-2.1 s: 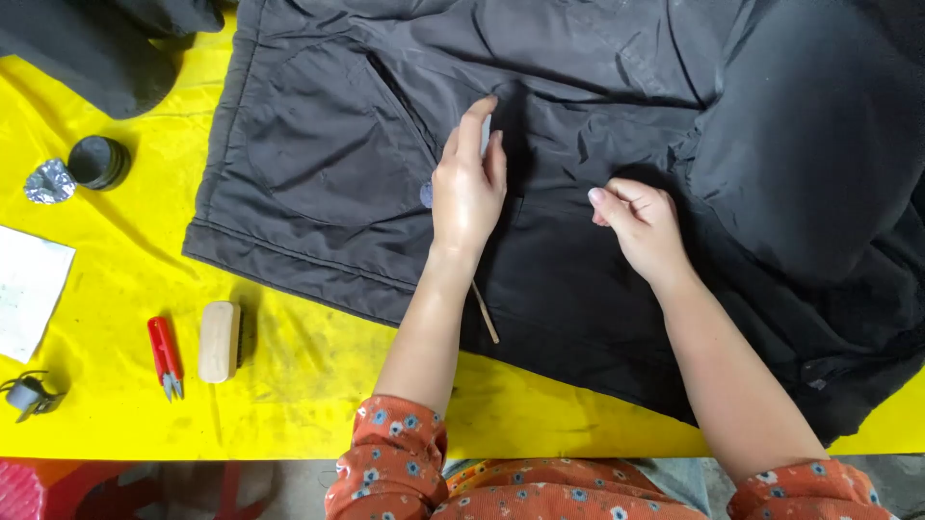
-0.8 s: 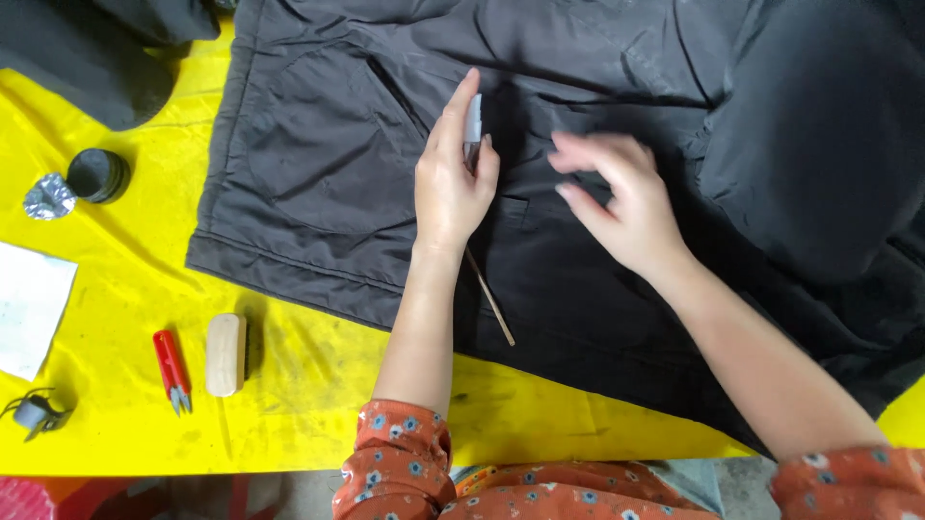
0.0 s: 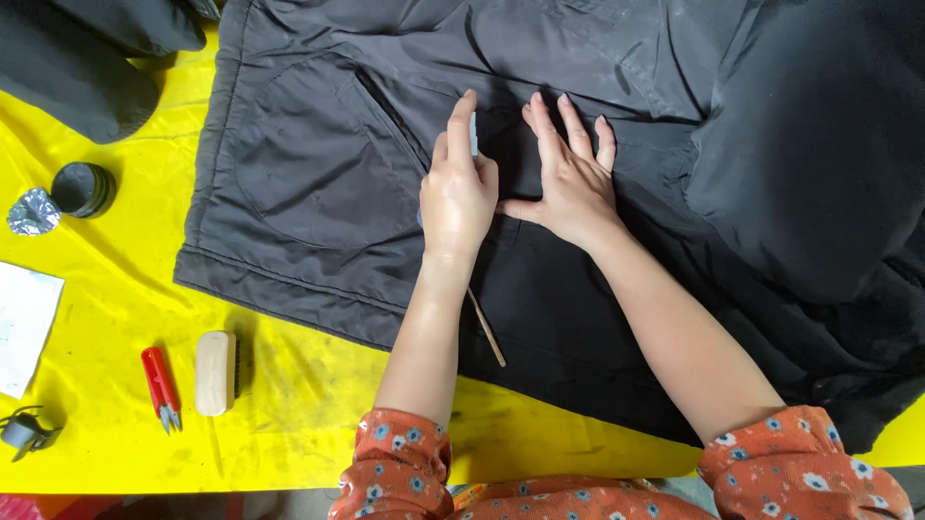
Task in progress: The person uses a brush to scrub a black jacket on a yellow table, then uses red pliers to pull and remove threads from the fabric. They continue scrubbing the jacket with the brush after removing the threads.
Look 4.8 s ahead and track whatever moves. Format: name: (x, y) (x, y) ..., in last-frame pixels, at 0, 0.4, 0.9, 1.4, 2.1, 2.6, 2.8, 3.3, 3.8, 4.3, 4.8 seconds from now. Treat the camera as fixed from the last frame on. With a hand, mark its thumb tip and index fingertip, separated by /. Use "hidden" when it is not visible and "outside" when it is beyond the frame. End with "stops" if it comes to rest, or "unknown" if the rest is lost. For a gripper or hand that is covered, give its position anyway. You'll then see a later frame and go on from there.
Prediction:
small clear spray bottle: (474, 144) (483, 146) (460, 163) (458, 144) (485, 153) (470, 160) (482, 164) (124, 240) (145, 310) stops
wooden stick brush with blue cloth tip: (474, 300) (474, 300) (474, 300) (474, 300) (474, 300) (474, 300) (474, 300) (474, 300) (474, 300) (444, 307) (464, 193)
left hand: (470, 168)/(469, 99) (483, 167)/(478, 96) (468, 182)/(469, 82) (459, 164)/(469, 94) (482, 177)/(497, 120) (466, 180)/(479, 144) (477, 183)/(489, 147) (156, 278)/(81, 220) (271, 263)/(268, 219) (471, 313)/(448, 303) (474, 196)/(477, 198)
right hand: (502, 210)/(535, 99) (502, 208)/(535, 99) (499, 209)/(537, 101) (501, 210)/(536, 101) (503, 210)/(535, 103) (501, 211)/(537, 104) (506, 211)/(539, 104) (502, 217)/(534, 108) (514, 225)/(507, 135) (488, 180)/(486, 104) (485, 214)/(489, 96)

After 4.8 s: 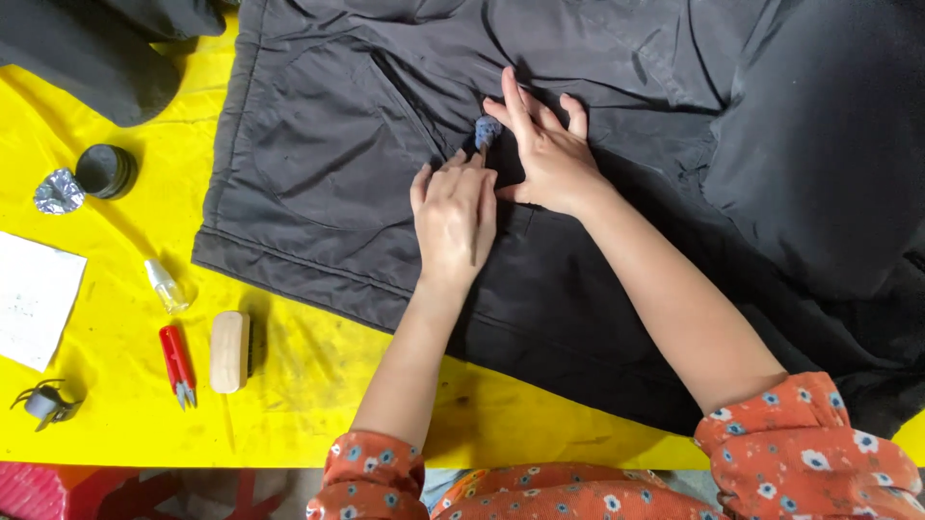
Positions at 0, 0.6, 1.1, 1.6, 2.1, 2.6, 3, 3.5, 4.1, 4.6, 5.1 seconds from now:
wooden stick brush with blue cloth tip: (478, 166) (496, 211) (489, 216) (495, 196) (396, 159) (376, 163) (419, 175) (455, 188) (482, 195) (487, 217) (483, 221)
left hand: (487, 176)/(490, 178) (500, 238)/(510, 239) (498, 222)/(505, 203) (506, 209)/(510, 197) (387, 151)/(405, 149) (323, 157)/(367, 172) (417, 151)/(445, 171) (457, 184)/(474, 199) (508, 186)/(493, 194) (519, 208)/(507, 192) (512, 220)/(497, 224)
right hand: (498, 197)/(506, 77) (517, 204)/(502, 81) (508, 200)/(504, 81) (506, 204)/(514, 81) (528, 160)/(584, 62) (555, 117)/(560, 93) (485, 202)/(507, 85) (494, 204)/(514, 88) (522, 200)/(513, 93) (505, 204)/(517, 92) (507, 209)/(511, 94)

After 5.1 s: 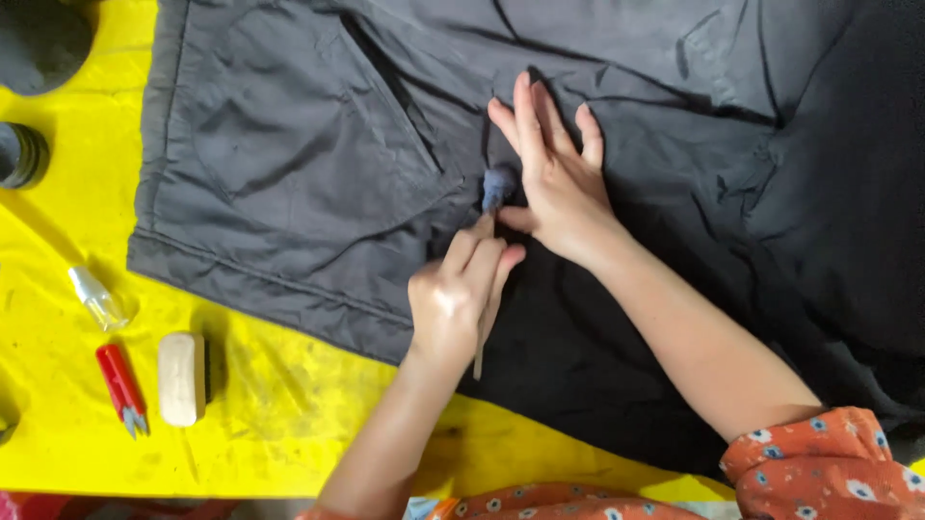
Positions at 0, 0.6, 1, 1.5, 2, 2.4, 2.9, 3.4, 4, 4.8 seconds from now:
wooden stick brush with blue cloth tip: (486, 253) (488, 219) (406, 163) (378, 176) (528, 261) (529, 270) (479, 231) (549, 371) (400, 341) (393, 323)
black jacket: (569, 196) (569, 196) (569, 196) (569, 196) (569, 196) (569, 196) (569, 196) (569, 196) (569, 196) (530, 192)
left hand: (519, 250)/(501, 250) (528, 208)/(501, 212) (406, 155)/(432, 164) (358, 146)/(396, 158) (533, 262)/(549, 247) (530, 279)/(552, 270) (488, 237)/(492, 219) (573, 413)/(572, 381) (412, 341)/(414, 315) (385, 339)/(374, 293)
right hand: (507, 217)/(520, 82) (522, 208)/(525, 79) (492, 222)/(526, 84) (490, 214)/(530, 84) (588, 110)/(610, 47) (618, 120)/(617, 52) (635, 122)/(626, 54) (630, 129)/(593, 66) (561, 145)/(537, 128) (426, 180)/(442, 185)

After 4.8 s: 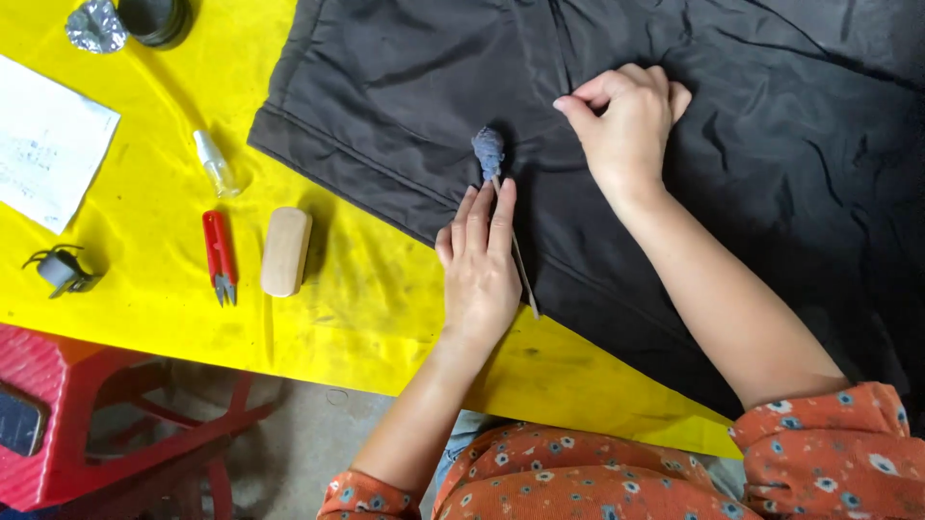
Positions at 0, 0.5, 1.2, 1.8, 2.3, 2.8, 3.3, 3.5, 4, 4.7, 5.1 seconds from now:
red thread snips: (220, 257) (220, 257) (130, 226) (484, 29) (427, 47) (482, 45) (555, 86) (558, 88) (555, 87) (554, 96) (553, 84)
left hand: (500, 237)/(508, 184) (349, 235)/(339, 198) (149, 227)/(88, 196) (468, 51)/(458, 39) (413, 60)/(428, 29) (505, 61)/(486, 40) (585, 101)/(539, 80) (586, 100)/(541, 78) (584, 97)/(540, 78) (583, 105)/(543, 98) (581, 92)/(535, 82)
right hand: (560, 99)/(577, 105) (586, 100)/(592, 110) (570, 96)/(574, 94) (557, 126)/(570, 58) (568, 117)/(587, 94) (568, 117)/(590, 101) (584, 89)/(618, 48) (588, 89)/(613, 43) (584, 94)/(607, 40) (584, 94)/(615, 34) (581, 92)/(611, 34)

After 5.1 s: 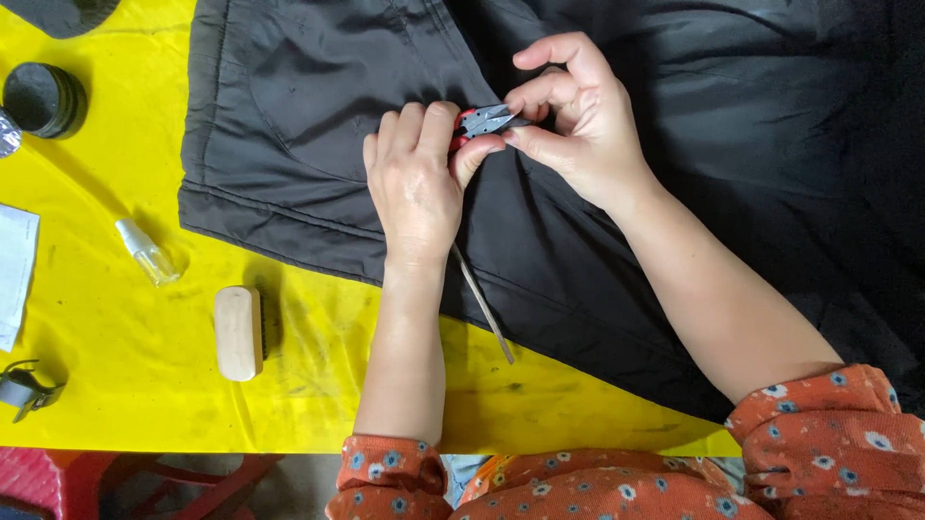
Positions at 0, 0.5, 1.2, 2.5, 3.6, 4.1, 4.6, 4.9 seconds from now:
red thread snips: (473, 124) (474, 122) (476, 122) (492, 162) (466, 116) stops
left hand: (499, 142)/(451, 128) (498, 140)/(456, 134) (505, 136)/(454, 130) (488, 126)/(490, 98) (486, 133)/(479, 80) (487, 133)/(490, 84) stops
right hand: (503, 132)/(521, 68) (501, 131)/(520, 69) (506, 131)/(519, 66) (501, 137)/(515, 74) (500, 129)/(540, 28) stops

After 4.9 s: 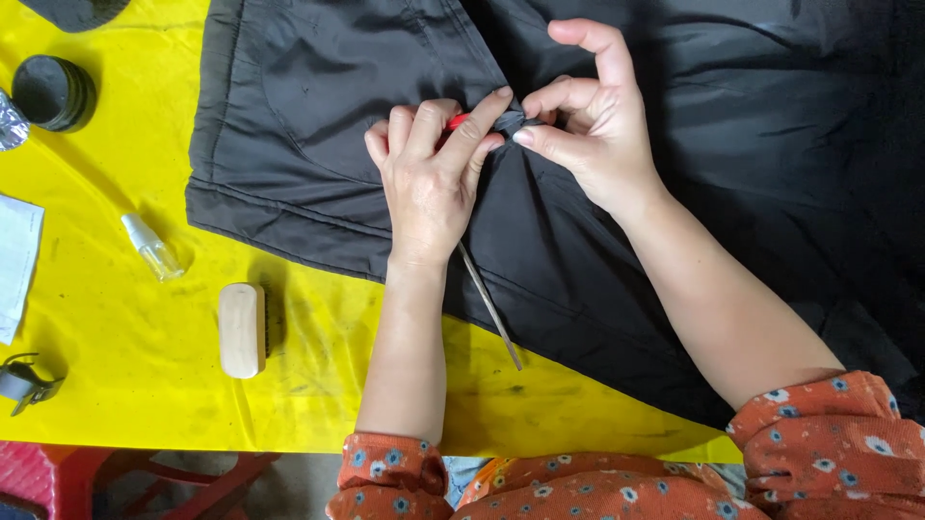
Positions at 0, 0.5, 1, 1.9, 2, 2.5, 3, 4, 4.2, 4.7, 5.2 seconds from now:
red thread snips: (478, 121) (464, 116) (495, 140) (451, 133) (443, 133) (437, 132) (473, 153) (474, 142) (466, 145) (410, 125) (489, 150)
left hand: (499, 138)/(501, 93) (476, 125)/(478, 86) (494, 154)/(489, 115) (487, 128)/(462, 111) (485, 128)/(455, 123) (483, 123)/(450, 130) (500, 134)/(509, 108) (507, 133)/(505, 114) (496, 125)/(501, 126) (426, 131)/(436, 128) (511, 154)/(459, 186)
right hand: (512, 133)/(552, 37) (514, 134)/(554, 39) (522, 140)/(547, 36) (513, 142)/(522, 113) (519, 130)/(510, 113) (516, 155)/(495, 56) (526, 134)/(542, 56) (509, 135)/(507, 120) (501, 143)/(503, 125) (512, 133)/(512, 116) (521, 131)/(517, 113)

